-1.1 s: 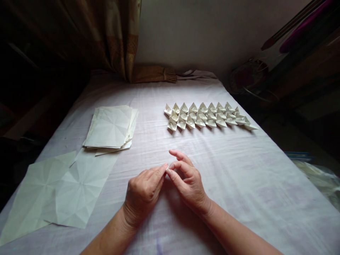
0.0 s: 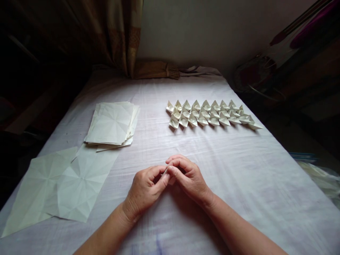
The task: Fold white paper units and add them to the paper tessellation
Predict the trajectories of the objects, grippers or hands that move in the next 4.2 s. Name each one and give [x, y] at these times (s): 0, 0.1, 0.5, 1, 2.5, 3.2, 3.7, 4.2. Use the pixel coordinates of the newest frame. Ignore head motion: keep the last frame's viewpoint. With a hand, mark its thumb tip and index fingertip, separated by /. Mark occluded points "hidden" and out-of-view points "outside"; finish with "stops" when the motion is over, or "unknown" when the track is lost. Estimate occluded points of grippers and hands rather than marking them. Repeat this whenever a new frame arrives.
left hand: [168, 176]/[172, 177] [168, 173]/[171, 176] [164, 165]/[165, 168] [165, 165]/[165, 168] [160, 163]/[157, 173] [157, 179]/[165, 166] [158, 190]/[168, 176] [157, 195]/[168, 178]
right hand: [169, 166]/[168, 172] [172, 163]/[167, 168] [169, 168]/[166, 166] [171, 164]/[168, 171] [172, 162]/[170, 157] [171, 167]/[164, 163] [177, 186]/[166, 173] [179, 184]/[167, 168]

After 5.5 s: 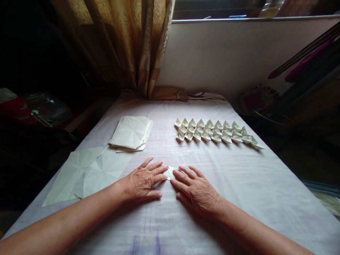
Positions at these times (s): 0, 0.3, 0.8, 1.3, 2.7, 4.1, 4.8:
small folded white paper unit: [169, 173] [170, 171] [170, 173] [171, 172] [169, 189] stops
left hand: [163, 197]/[167, 180] [162, 194]/[166, 181] [161, 187]/[165, 180] [167, 175]/[168, 176] [163, 189]/[168, 183] [160, 187]/[163, 179] [160, 186]/[160, 183]
right hand: [178, 193]/[170, 181] [170, 183]/[168, 172] [175, 191]/[170, 181] [172, 180]/[170, 175] [177, 194]/[170, 182] [169, 196]/[168, 181] [172, 197]/[173, 182]

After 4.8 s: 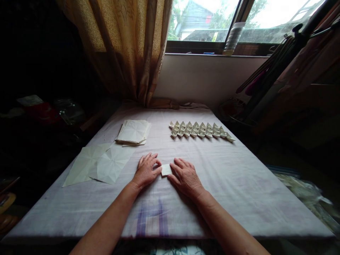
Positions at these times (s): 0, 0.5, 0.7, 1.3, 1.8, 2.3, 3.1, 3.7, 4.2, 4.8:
left hand: [160, 169]/[160, 167] [161, 172]/[164, 167] [164, 171]/[167, 169] [163, 170]/[162, 173] [161, 167]/[160, 170] [161, 167]/[160, 169] [160, 168]/[160, 166] [157, 171]/[159, 171] [158, 170]/[160, 169] [161, 170]/[160, 173]
right hand: [169, 175]/[169, 166] [171, 170]/[168, 166] [171, 170]/[168, 166] [173, 169]/[170, 170] [171, 165]/[172, 168] [171, 165]/[172, 168] [167, 164]/[168, 164] [167, 164]/[168, 165] [167, 165]/[167, 164] [167, 168]/[167, 170]

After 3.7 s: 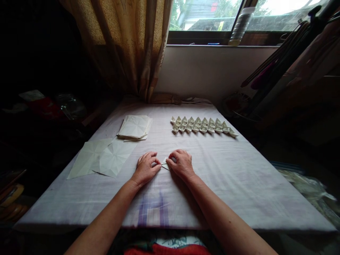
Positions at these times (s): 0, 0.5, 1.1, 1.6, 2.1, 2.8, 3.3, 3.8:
left hand: [158, 165]/[160, 166] [159, 164]/[161, 163] [162, 164]/[161, 167] [161, 165]/[162, 160] [163, 165]/[166, 159] [164, 163]/[166, 159] [165, 163]/[168, 161] [165, 159]/[165, 159]
right hand: [168, 159]/[169, 159] [168, 160]/[168, 158] [168, 163]/[168, 164] [169, 160]/[171, 162] [173, 158]/[174, 159] [175, 159]/[176, 160] [178, 157]/[177, 158] [176, 156]/[175, 156]

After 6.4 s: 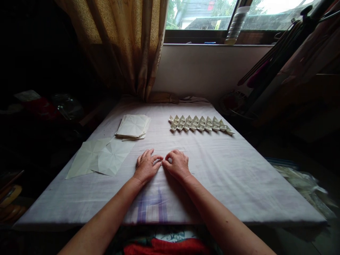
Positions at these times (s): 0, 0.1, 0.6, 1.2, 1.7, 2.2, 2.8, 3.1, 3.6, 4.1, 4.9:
small folded white paper unit: [163, 162] [163, 162] [165, 163] [163, 162] [163, 162] [163, 160] [159, 143] [158, 134] stops
left hand: [159, 163]/[161, 159] [161, 163]/[161, 159] [160, 163]/[161, 160] [160, 163]/[159, 160] [160, 163]/[161, 159] [162, 160]/[163, 163] [159, 142]/[156, 149] [157, 130]/[156, 138] [156, 129]/[155, 140] [160, 132]/[156, 142] [157, 132]/[157, 141]
right hand: [163, 160]/[165, 161] [163, 161]/[165, 161] [169, 161]/[169, 161] [166, 163]/[167, 163] [166, 163]/[166, 161] [166, 159]/[166, 162] [160, 140]/[161, 144] [160, 128]/[162, 134] [160, 129]/[161, 135] [160, 131]/[160, 133] [159, 131]/[156, 131]

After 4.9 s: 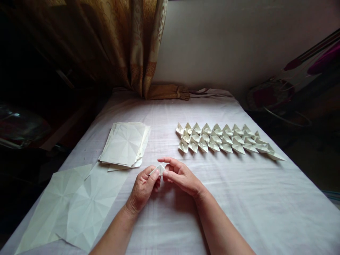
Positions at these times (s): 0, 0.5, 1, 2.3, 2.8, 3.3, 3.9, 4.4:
left hand: [159, 170]/[159, 181] [159, 169]/[159, 179] [159, 169]/[160, 178] [160, 170]/[160, 179] [159, 168]/[159, 172] [156, 165]/[155, 175] [155, 166]/[153, 177] [153, 165]/[155, 156]
right hand: [162, 173]/[157, 162] [162, 171]/[158, 159] [163, 170]/[158, 162] [164, 170]/[160, 159] [163, 169]/[164, 168] [160, 169]/[165, 179] [162, 173]/[166, 182] [167, 166]/[171, 176]

